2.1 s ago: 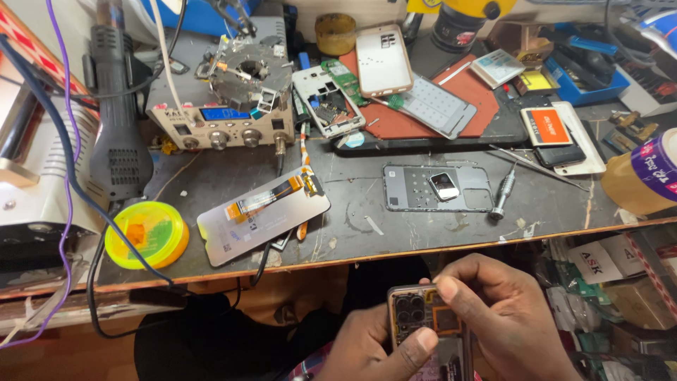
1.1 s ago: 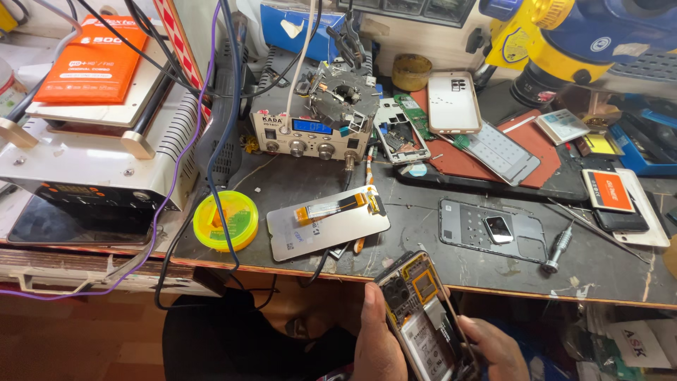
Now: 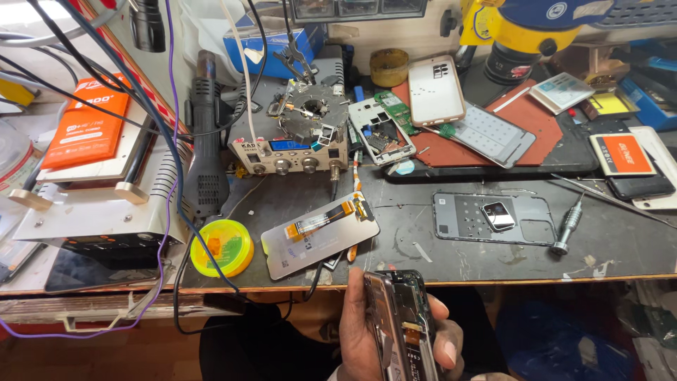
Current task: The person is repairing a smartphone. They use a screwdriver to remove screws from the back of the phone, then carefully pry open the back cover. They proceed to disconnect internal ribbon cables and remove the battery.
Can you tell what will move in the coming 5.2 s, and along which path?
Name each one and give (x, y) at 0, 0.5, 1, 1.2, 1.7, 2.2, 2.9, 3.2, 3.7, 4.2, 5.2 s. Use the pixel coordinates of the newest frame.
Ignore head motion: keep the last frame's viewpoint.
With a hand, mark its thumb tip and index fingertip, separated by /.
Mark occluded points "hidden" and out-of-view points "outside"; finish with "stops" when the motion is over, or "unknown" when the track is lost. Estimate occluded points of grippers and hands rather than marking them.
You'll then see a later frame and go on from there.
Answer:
smartphone with exposed internals: (402, 333) (431, 354) (447, 368) (448, 370) (461, 371) (471, 301) (475, 360) outside outside (454, 368) (466, 270)
left hand: (355, 273)/(438, 306) (390, 293)/(459, 311) (400, 303)/(452, 317) (405, 305)/(456, 316) (412, 299)/(464, 311) (433, 204)/(514, 251) (451, 290)/(483, 301) (448, 331)/(450, 367) (420, 325)/(455, 333) (424, 310)/(448, 323) (416, 222)/(492, 230)
right hand: outside/(446, 361) (503, 378)/(506, 348) (496, 379)/(497, 350) outside/(489, 369) (484, 345)/(483, 328) (505, 206)/(501, 212) (489, 295)/(494, 316) (482, 334)/(477, 348) (494, 342)/(483, 362) (472, 336)/(450, 322) (514, 292)/(494, 311)

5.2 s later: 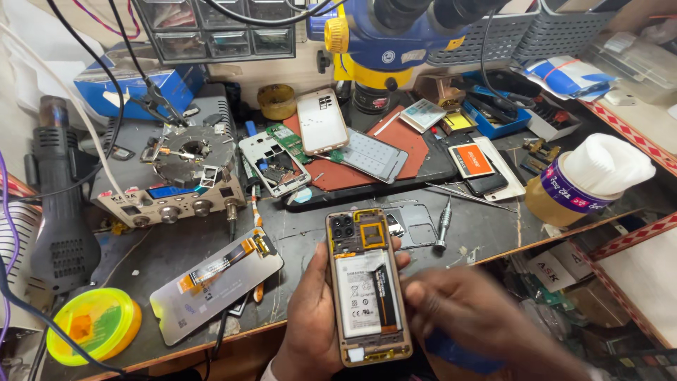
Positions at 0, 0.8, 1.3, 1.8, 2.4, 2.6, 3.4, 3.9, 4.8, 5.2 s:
smartphone with exposed internals: (367, 284) (348, 259) (350, 259) (351, 259) (347, 258) stops
silver precision screwdriver: (443, 224) (454, 195) (385, 209) (381, 211) (352, 199) (356, 199) (353, 206) (350, 211) (395, 207) (390, 210)
left hand: (316, 248)/(382, 241) (305, 223)/(358, 216) (308, 225)/(364, 222) (308, 225)/(361, 218) (303, 222)/(353, 216) (302, 221)/(348, 214) (305, 222)/(354, 219) (306, 221)/(355, 222) (300, 222)/(356, 214) (301, 221)/(357, 216)
right hand: (411, 293)/(400, 314) (441, 215)/(470, 159) (384, 226)/(399, 193) (371, 227)/(383, 199) (343, 215)/(346, 187) (345, 217)/(353, 192) (340, 224)/(349, 193) (347, 227)/(349, 193) (387, 220)/(396, 193) (380, 221)/(391, 196)

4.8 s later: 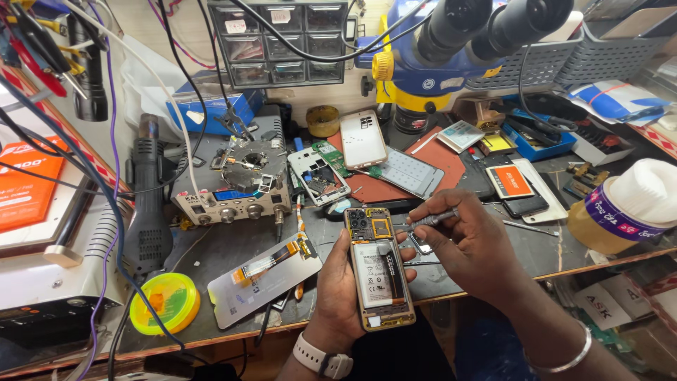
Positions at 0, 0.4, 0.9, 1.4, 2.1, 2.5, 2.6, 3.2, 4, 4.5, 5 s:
smartphone with exposed internals: (379, 268) (379, 268) (380, 266) (381, 266) (380, 265) (379, 266) (380, 265) (378, 264) (378, 262) (370, 259) (386, 248)
silver precision screwdriver: (429, 220) (423, 224) (414, 222) (403, 226) (401, 224) (406, 223) (407, 224) (417, 218) (435, 235) (435, 230) (438, 225)
left hand: (339, 230)/(391, 226) (340, 230)/(392, 228) (341, 230)/(389, 225) (342, 229)/(388, 222) (341, 224)/(393, 220) (342, 226)/(392, 223) (341, 225)/(390, 221) (343, 227)/(392, 225) (338, 227)/(387, 219) (333, 228)/(386, 216) (367, 228)/(372, 219)
right hand: (422, 233)/(430, 208) (415, 233)/(426, 210) (409, 227)/(415, 207) (401, 227)/(405, 209) (404, 226)/(407, 204) (405, 229)/(415, 205) (406, 230)/(411, 205) (405, 229)/(419, 207) (428, 242)/(432, 216) (429, 235)/(442, 223) (446, 233)/(452, 221)

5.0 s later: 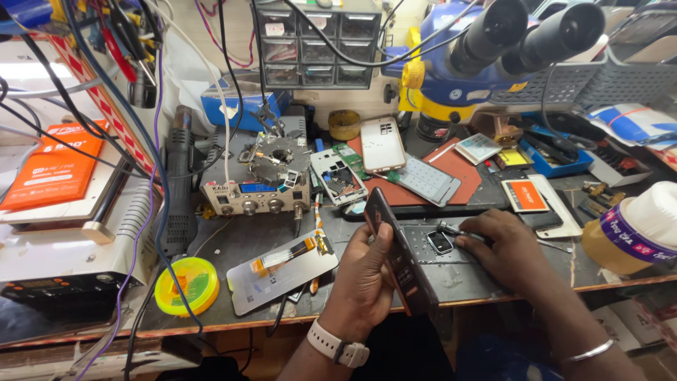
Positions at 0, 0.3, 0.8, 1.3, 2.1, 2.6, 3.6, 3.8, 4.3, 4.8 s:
smartphone with exposed internals: (401, 251) (404, 253) (403, 257) (403, 258) (403, 258) (402, 258) (403, 258) (404, 258) (404, 258) (418, 246)
left hand: (384, 229)/(388, 222) (393, 234)/(381, 215) (401, 241)/(386, 207) (401, 243)/(388, 208) (402, 242)/(387, 209) (400, 243)/(381, 208) (400, 242)/(386, 209) (399, 241)/(386, 207) (385, 240)/(386, 204) (401, 249)/(404, 222)
right hand: (458, 241)/(465, 230) (447, 247)/(445, 222) (425, 261)/(419, 237) (426, 261)/(420, 238) (427, 263)/(419, 237) (425, 263)/(418, 239) (427, 262)/(420, 239) (427, 262)/(421, 238) (435, 258)/(420, 246) (450, 256)/(436, 241)

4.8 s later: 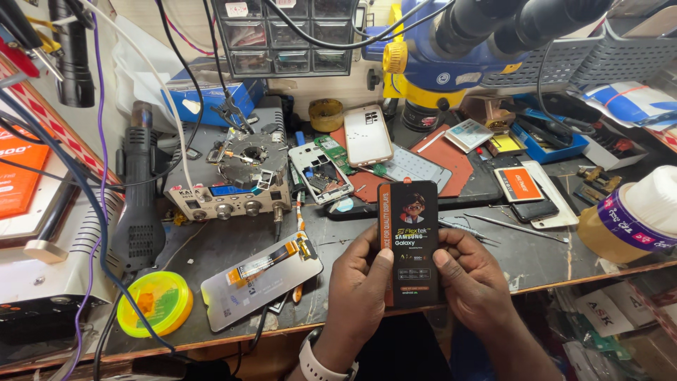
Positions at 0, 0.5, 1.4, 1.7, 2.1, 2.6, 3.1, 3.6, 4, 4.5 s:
smartphone with exposed internals: (408, 244) (408, 243) (403, 241) (404, 241) (403, 241) (403, 241) (403, 241) (403, 241) (399, 240) (379, 230)
left hand: (389, 250)/(393, 219) (389, 249)/(399, 221) (381, 246)/(393, 217) (381, 246)/(392, 217) (381, 247)/(391, 217) (381, 246)/(391, 217) (380, 246)/(392, 218) (384, 247)/(392, 216) (379, 244)/(386, 220) (356, 239)/(361, 223)
right hand: (442, 253)/(427, 237) (443, 253)/(428, 236) (436, 259)/(420, 232) (435, 259)/(421, 232) (436, 260)/(422, 233) (436, 261)/(421, 233) (437, 259)/(421, 233) (437, 259)/(421, 233) (442, 263)/(422, 234) (418, 294)/(417, 294)

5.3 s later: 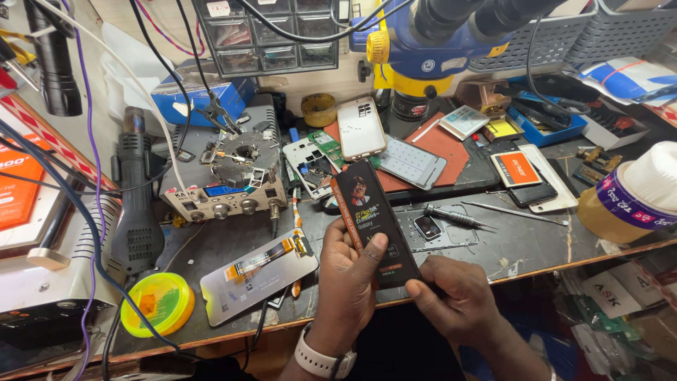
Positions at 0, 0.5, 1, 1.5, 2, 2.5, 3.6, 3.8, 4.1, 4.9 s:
smartphone with exposed internals: (374, 225) (376, 228) (386, 240) (382, 285) (394, 364) outside outside outside outside outside
left hand: (380, 236)/(364, 214) (381, 241)/(366, 215) (382, 242)/(390, 221) (348, 236)/(411, 246) (379, 356)/(372, 333) outside outside outside outside (359, 342)/(416, 357)
right hand: (409, 286)/(418, 288) (414, 270)/(432, 283) (409, 286)/(409, 260) (412, 269)/(392, 250) (425, 352)/(416, 312) outside outside outside outside (418, 364)/(430, 333)

